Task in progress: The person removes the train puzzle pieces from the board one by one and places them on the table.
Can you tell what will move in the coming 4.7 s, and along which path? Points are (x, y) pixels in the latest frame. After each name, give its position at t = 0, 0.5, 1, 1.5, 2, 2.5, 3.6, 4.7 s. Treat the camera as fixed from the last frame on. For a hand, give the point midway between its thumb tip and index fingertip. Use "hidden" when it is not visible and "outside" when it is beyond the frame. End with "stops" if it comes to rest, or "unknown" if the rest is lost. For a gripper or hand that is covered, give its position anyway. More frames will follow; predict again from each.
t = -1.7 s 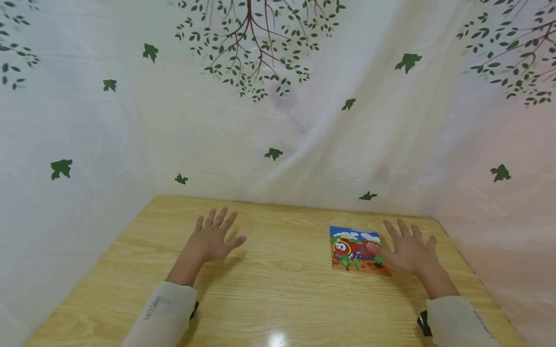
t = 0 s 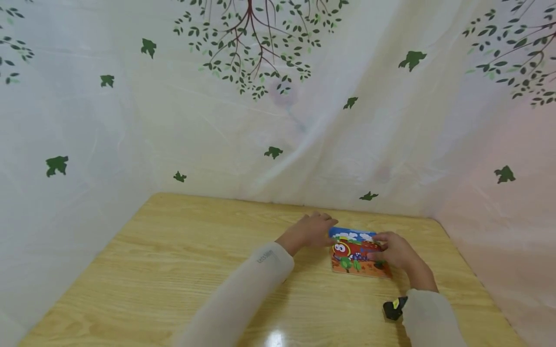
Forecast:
left hand: (338, 231) (341, 234) (339, 239) (338, 239) (339, 237) (339, 237) (339, 235) (328, 223)
right hand: (369, 246) (370, 246) (369, 246) (369, 247) (370, 246) (353, 242) stops

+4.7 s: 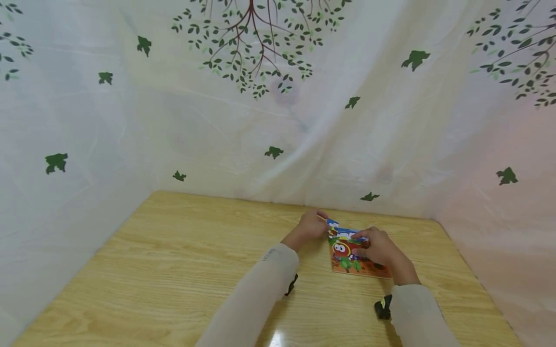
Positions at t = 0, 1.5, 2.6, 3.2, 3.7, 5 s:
corner puzzle piece with sky, cloud and greenery: (333, 227) (240, 214) (234, 226) stops
left hand: (328, 224) (238, 209) (230, 225) (253, 214) (291, 220) (347, 239)

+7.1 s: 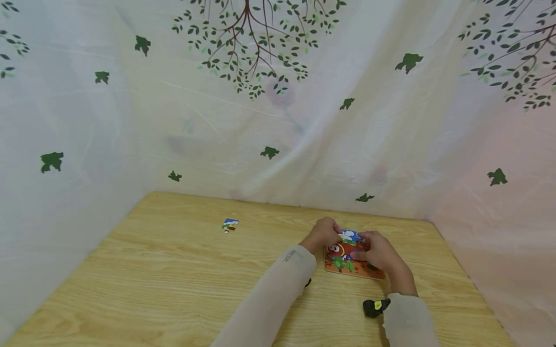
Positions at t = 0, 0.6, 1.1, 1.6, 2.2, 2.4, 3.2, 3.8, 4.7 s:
puzzle piece with blue sky and white cloud: (347, 236) (344, 233) (332, 229) (318, 226) (289, 220) (280, 220) (254, 224) (254, 226) hidden
left hand: (341, 238) (337, 234) (324, 229) (312, 222) (282, 216) (273, 217) (247, 220) (245, 225) (269, 223)

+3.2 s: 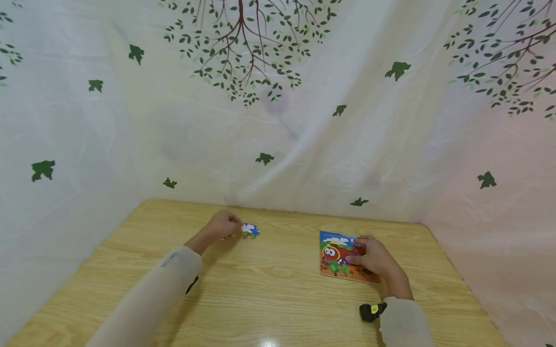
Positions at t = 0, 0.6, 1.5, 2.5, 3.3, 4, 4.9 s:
left hand: (242, 226) (241, 231) (264, 229) (309, 239) (343, 246) (354, 251) (357, 253)
right hand: (351, 248) (350, 248) (349, 249) (359, 251) (364, 252) stops

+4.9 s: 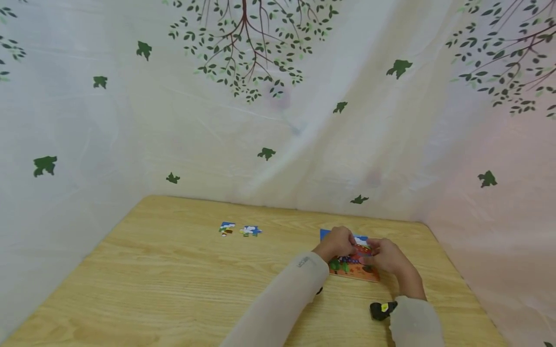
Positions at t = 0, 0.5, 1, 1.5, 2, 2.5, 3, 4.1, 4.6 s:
corner puzzle piece with cloud and red patch: (361, 242) (360, 242) (359, 242) (360, 242) (360, 242) (361, 242) (353, 236) (303, 226) (286, 229)
left hand: (356, 250) (355, 250) (356, 249) (355, 251) (354, 250) (355, 250) (350, 240) (301, 230) (284, 234)

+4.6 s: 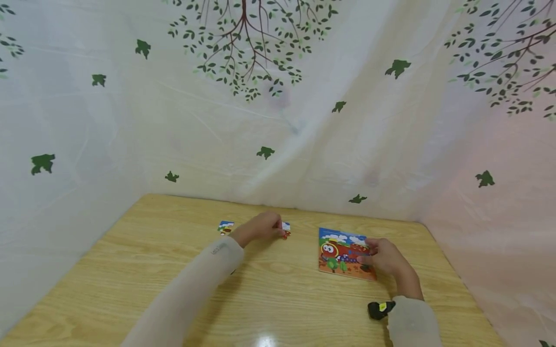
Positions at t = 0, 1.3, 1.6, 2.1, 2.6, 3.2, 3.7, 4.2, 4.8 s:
left hand: (283, 233) (306, 236) (320, 240) (332, 246) (332, 248) (333, 249) (333, 249) (333, 250) (330, 245)

